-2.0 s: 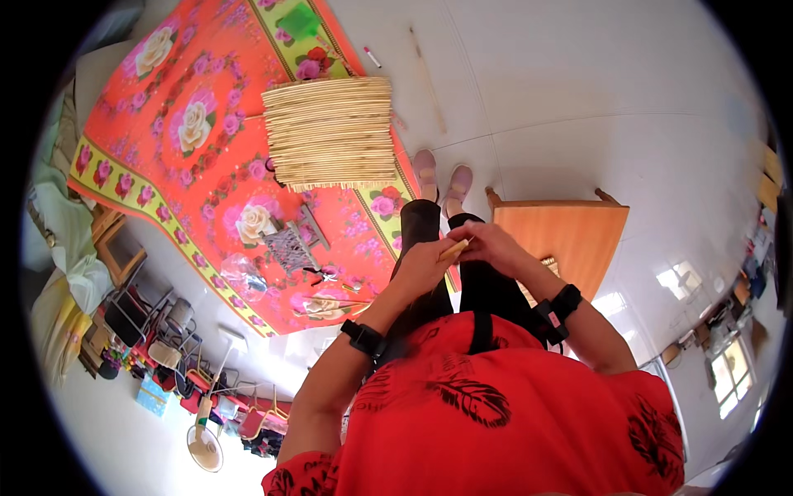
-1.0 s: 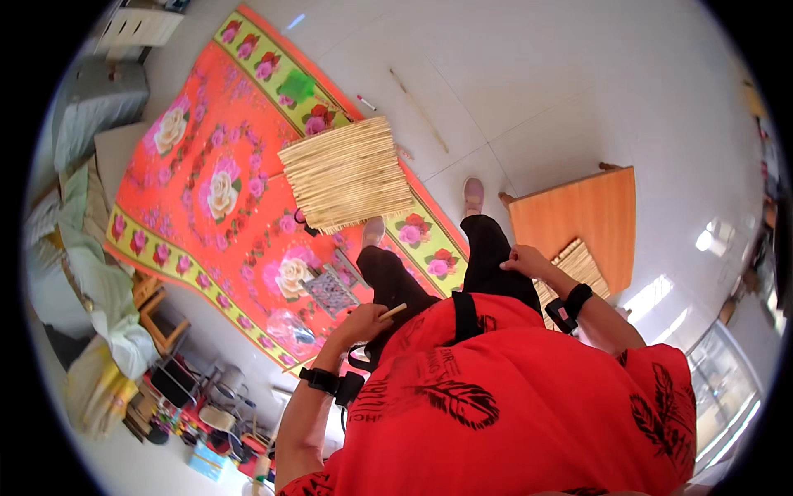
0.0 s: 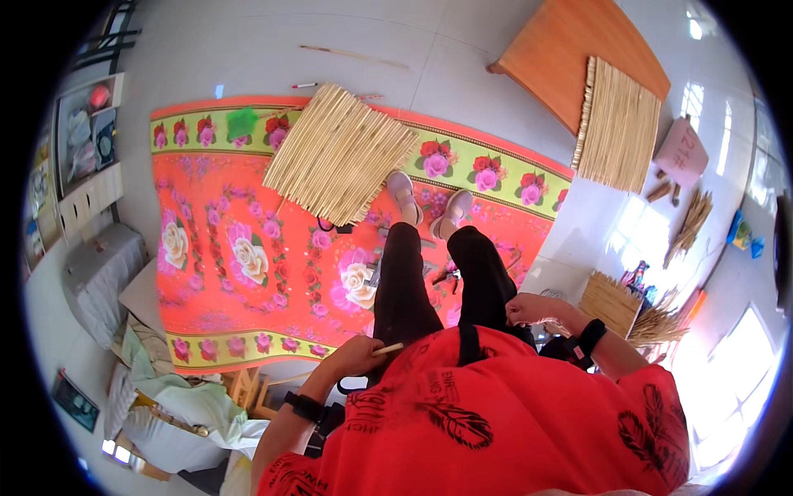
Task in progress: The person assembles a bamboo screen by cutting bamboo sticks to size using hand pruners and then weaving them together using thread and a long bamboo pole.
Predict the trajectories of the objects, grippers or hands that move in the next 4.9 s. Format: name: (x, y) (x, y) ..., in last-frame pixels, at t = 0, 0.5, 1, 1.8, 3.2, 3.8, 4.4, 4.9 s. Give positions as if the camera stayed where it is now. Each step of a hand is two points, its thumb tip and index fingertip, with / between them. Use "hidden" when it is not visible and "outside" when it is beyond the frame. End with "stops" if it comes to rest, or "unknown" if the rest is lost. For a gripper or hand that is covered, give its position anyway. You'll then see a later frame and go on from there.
long bamboo stick: (382, 351) (445, 180) (408, 185) (454, 145) (456, 209) (450, 231) (459, 205) (459, 193)
black-handled hand pruners: (447, 275) (447, 275) (447, 275) hidden (453, 268) (496, 285) (508, 180) (498, 162)
thin bamboo sliver: hidden (486, 264) (466, 223) (473, 210) hidden hidden (488, 195) (500, 175)
left hand: (385, 360)/(380, 357) (450, 179)/(440, 177) (455, 182)/(447, 181) (464, 150)/(465, 148) (468, 216)/(463, 210) (479, 231)/(476, 231) (489, 192)/(490, 195) (491, 178)/(491, 180)
right hand: (508, 323)/(513, 327) (494, 210)/(486, 219) (463, 188)/(456, 198) (493, 194)/(477, 185) (449, 281)/(456, 283) (490, 287)/(491, 285) (506, 191)/(504, 190) (491, 192)/(483, 170)

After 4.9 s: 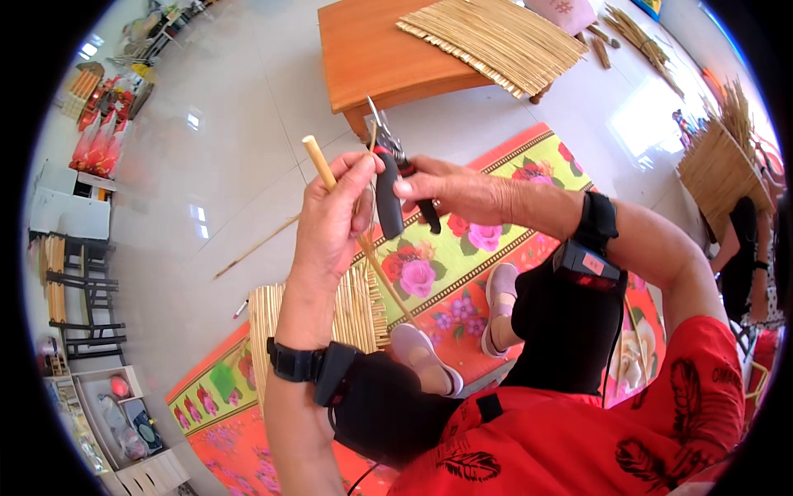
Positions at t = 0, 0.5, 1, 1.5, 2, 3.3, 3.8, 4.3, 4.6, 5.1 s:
long bamboo stick: (364, 243) (378, 221) (312, 233) (300, 240) (305, 234) (328, 289) (330, 287) (332, 285) (288, 231) (336, 224)
black-handled hand pruners: (394, 159) (453, 184) (423, 217) (409, 220) (414, 221) (418, 222) (418, 223) (420, 226) (424, 227) (439, 248)
thin bamboo sliver: (373, 143) (362, 167) (352, 191) (348, 198) (345, 205) (346, 203) (349, 203) (351, 204) (355, 214) (379, 244)
left hand: (367, 162)/(378, 168) (422, 196)/(426, 191) (343, 208)/(351, 211) (333, 221)/(340, 230) (337, 216)/(345, 225) (338, 212)/(349, 206) unknown
right hand: (398, 180)/(395, 191) (441, 211)/(410, 225) (445, 261)/(435, 239) (437, 267)/(433, 243) (440, 265)/(434, 241) (444, 264)/(435, 235) (441, 265)/(436, 237) (441, 265)/(440, 237) (454, 256)/(444, 229) (476, 261)/(460, 243)

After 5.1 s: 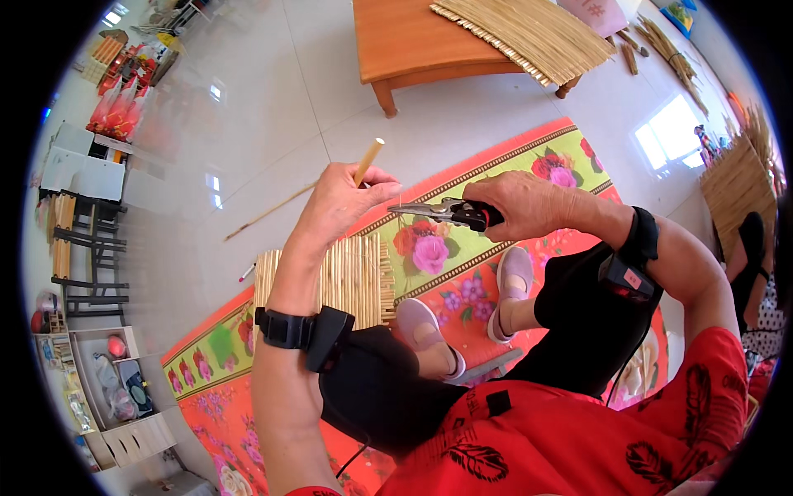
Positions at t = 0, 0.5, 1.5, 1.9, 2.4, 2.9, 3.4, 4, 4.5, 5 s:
long bamboo stick: (359, 177) (373, 156) (377, 243) (390, 195) (388, 193) (393, 196) (390, 261) (395, 214) (423, 208) (424, 211)
black-handled hand pruners: (461, 212) (496, 200) (556, 243) (554, 248) (540, 232) (542, 250) (546, 256) stops
thin bamboo sliver: (400, 202) hidden hidden hidden hidden hidden (461, 207) (438, 191) (454, 189) (454, 192)
left hand: (397, 190)/(390, 190) (403, 158)/(400, 162) (415, 192)/(423, 198) (430, 195)/(433, 189) (428, 185)/(432, 188) (434, 193)/(439, 196) (452, 219)/(456, 220) (394, 210)/(445, 223) (424, 209)/(453, 222) (427, 216)/(452, 226)
right hand: (496, 231)/(482, 211) (525, 215)/(517, 197) (558, 257)/(566, 248) (558, 259)/(566, 250) (543, 253)/(553, 230) (546, 259)/(554, 247) (492, 218)/(473, 199) (460, 184)/(466, 181) (474, 179)/(485, 175) (476, 182)/(484, 177)

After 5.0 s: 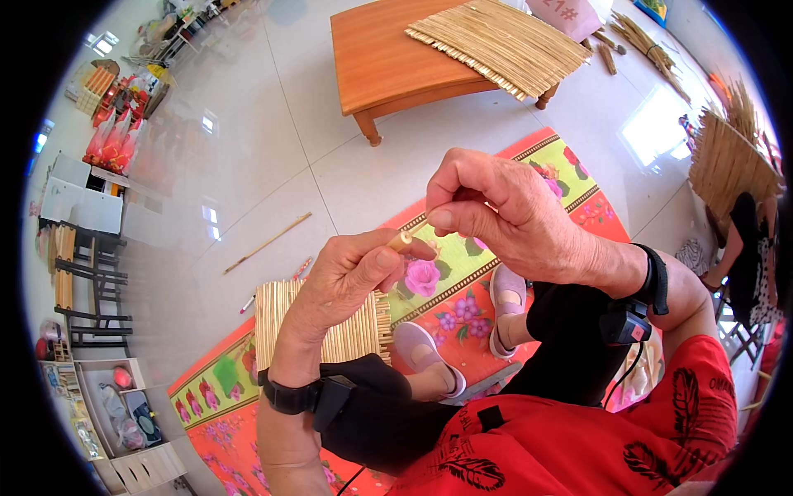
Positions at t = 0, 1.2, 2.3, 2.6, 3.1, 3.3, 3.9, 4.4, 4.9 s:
long bamboo stick: (396, 244) (301, 278) (393, 238) (400, 236) (333, 287) (301, 284) (319, 286) (350, 461) (407, 397)
thin bamboo sliver: (419, 226) (422, 233) (416, 217) (417, 221) (418, 228) (403, 220) (357, 195) hidden hidden
left hand: (396, 250)/(426, 255) (407, 246)/(402, 238) (392, 229)/(412, 260) (392, 233)/(420, 269) (406, 242)/(413, 244) (405, 242)/(403, 229) (336, 237)/(364, 234) (347, 428)/(360, 390) (310, 338)/(316, 268)
right hand: (439, 214)/(447, 209) (440, 224)/(445, 219) (430, 218)/(430, 211) (430, 221)/(429, 212) (428, 221)/(440, 224) (433, 218)/(443, 236) (420, 196)/(425, 209) (414, 345)/(413, 338) (389, 370)/(376, 373)

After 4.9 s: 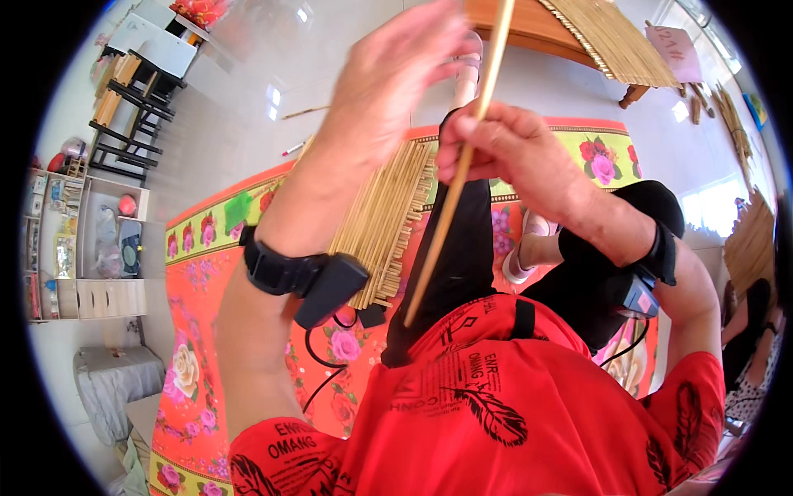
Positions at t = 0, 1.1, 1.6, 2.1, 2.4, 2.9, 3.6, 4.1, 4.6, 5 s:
long bamboo stick: (465, 161) (540, 187) (547, 182) (611, 199) (679, 221) (588, 250) (584, 264) (581, 262) (578, 256) (582, 251)
woven bamboo screen: (372, 217) (350, 221) (339, 192) (372, 109) (474, 117) (485, 154) (485, 154) (484, 155) stops
left hand: (442, 32)/(453, 23) (329, 286)/(345, 287) (311, 251)/(318, 244) (326, 203)/(345, 186) (452, 183)/(466, 173) (484, 201)/(497, 200) (488, 201)/(500, 202) (486, 203)/(499, 203) (487, 201)/(501, 203) (496, 201)/(524, 220)
right hand: (469, 113)/(447, 128) (543, 96)/(529, 109) (564, 89)/(546, 100) (648, 89)/(623, 103) (684, 151)/(663, 172) (597, 272)/(584, 299) (594, 277)/(578, 304) (589, 272)/(570, 299) (587, 267)/(566, 295) (588, 256)/(568, 286)

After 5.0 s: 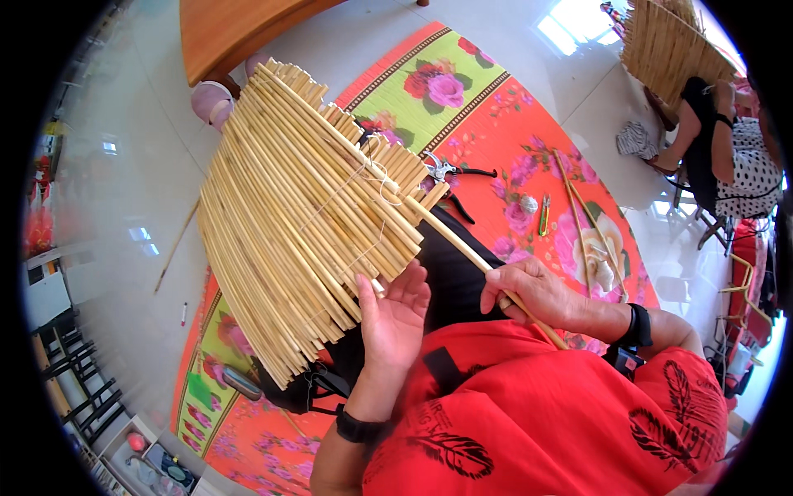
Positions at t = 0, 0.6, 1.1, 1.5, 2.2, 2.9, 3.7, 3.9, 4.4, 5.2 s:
long bamboo stick: (483, 265) (473, 253) (476, 251) (474, 251) (469, 250) (466, 241) (456, 241) (453, 238) (442, 236) (446, 235)
woven bamboo screen: (307, 221) (286, 209) stops
left hand: (357, 277)/(400, 261) (345, 183)/(347, 157) (362, 180)/(366, 161) (362, 179)/(366, 161) (362, 178)/(366, 163) (365, 178)/(368, 162) (365, 176)/(368, 160) (370, 181)/(366, 163) stops
right hand: (493, 274)/(491, 312) (477, 257)/(484, 290) (484, 256)/(487, 278) (483, 255)/(485, 280) (481, 255)/(481, 280) (474, 243)/(479, 273) (460, 247)/(469, 265) (456, 239)/(459, 260) (446, 237)/(447, 262) (441, 236)/(447, 249)

